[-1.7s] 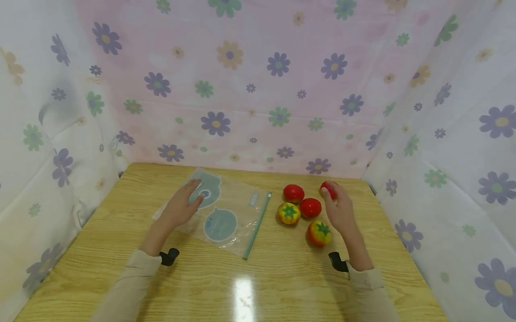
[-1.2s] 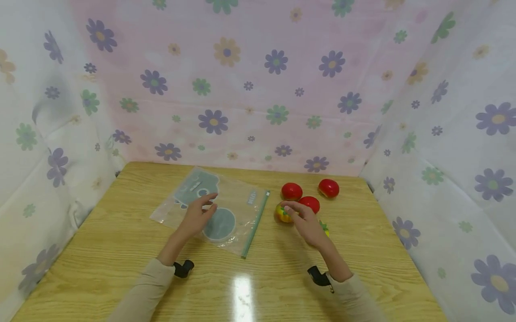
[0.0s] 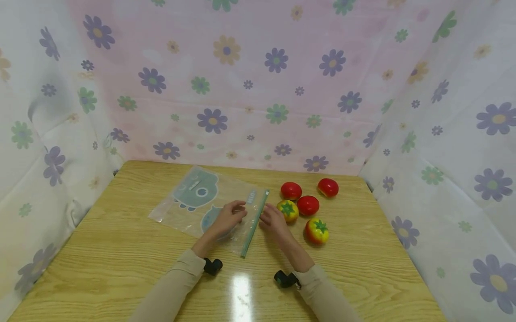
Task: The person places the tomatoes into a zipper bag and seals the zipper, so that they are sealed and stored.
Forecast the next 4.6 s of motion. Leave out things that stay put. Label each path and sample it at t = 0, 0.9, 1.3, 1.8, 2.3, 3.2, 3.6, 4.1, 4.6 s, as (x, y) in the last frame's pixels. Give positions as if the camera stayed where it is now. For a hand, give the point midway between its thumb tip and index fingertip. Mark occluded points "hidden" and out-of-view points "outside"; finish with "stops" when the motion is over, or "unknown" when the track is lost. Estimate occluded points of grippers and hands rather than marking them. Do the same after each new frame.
clear zipper bag with blue print: (211, 208) (208, 211) (207, 212) (208, 211) (208, 214) (207, 217) stops
right hand: (270, 206) (260, 209) (259, 210) (254, 211) stops

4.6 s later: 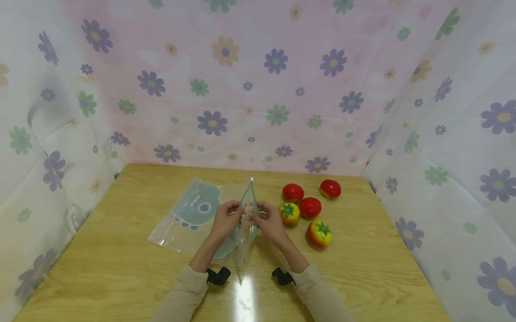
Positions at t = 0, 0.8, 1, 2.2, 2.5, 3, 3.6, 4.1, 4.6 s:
clear zipper bag with blue print: (208, 222) (208, 221) (212, 222) (225, 217) (225, 217) (220, 222) (218, 225) (216, 226) (214, 226)
left hand: (250, 208) (247, 206) (242, 203) (214, 196) (216, 197) (225, 202) (234, 202) (235, 202) (238, 204)
right hand: (254, 210) (255, 209) (259, 207) (272, 202) (273, 203) (272, 206) (267, 210) (264, 210) (273, 200)

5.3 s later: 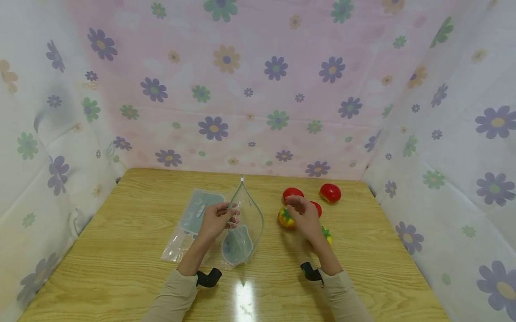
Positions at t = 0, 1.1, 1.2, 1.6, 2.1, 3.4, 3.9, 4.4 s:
yellow-red tomato with green stem: (287, 217) (286, 216) (286, 215) (285, 214) (282, 215) (274, 205) (262, 206) (253, 209)
right hand: (292, 204) (293, 215) (292, 215) (289, 214) (286, 214) (280, 206) (270, 207) (261, 210)

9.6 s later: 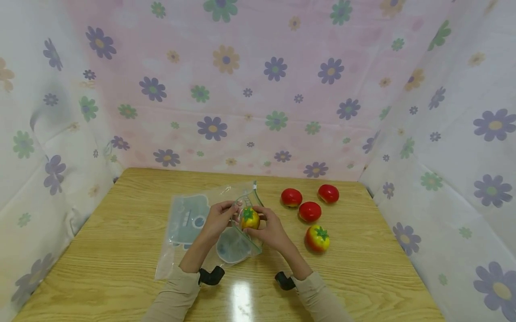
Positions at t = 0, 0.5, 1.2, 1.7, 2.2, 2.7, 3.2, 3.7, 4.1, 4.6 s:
yellow-red tomato with green stem: (249, 219) (247, 217) (240, 227) stops
yellow-red tomato with green stem: (317, 239) (317, 239) (317, 239) (317, 239) (317, 239) (317, 239) (316, 236) (313, 238) (307, 237) (294, 231)
right hand: (253, 218) (252, 217) (259, 216) (272, 221) (284, 225) (304, 219) (315, 226) (315, 237) (310, 235) (298, 231)

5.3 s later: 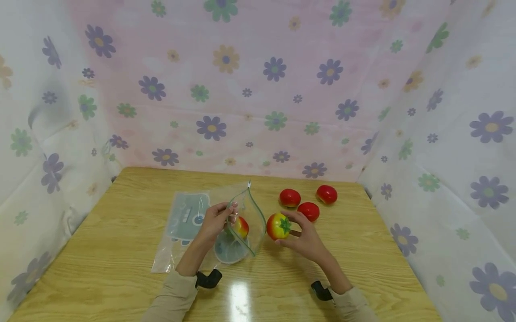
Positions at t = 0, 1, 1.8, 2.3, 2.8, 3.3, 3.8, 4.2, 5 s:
yellow-red tomato with green stem: (278, 226) (269, 230) (263, 228) (262, 228) (259, 229) (258, 226) (255, 224) (253, 223) (251, 221)
right hand: (283, 227) (276, 231) (269, 230) (268, 229) (265, 230) (262, 227) (259, 225) (258, 225) (254, 223)

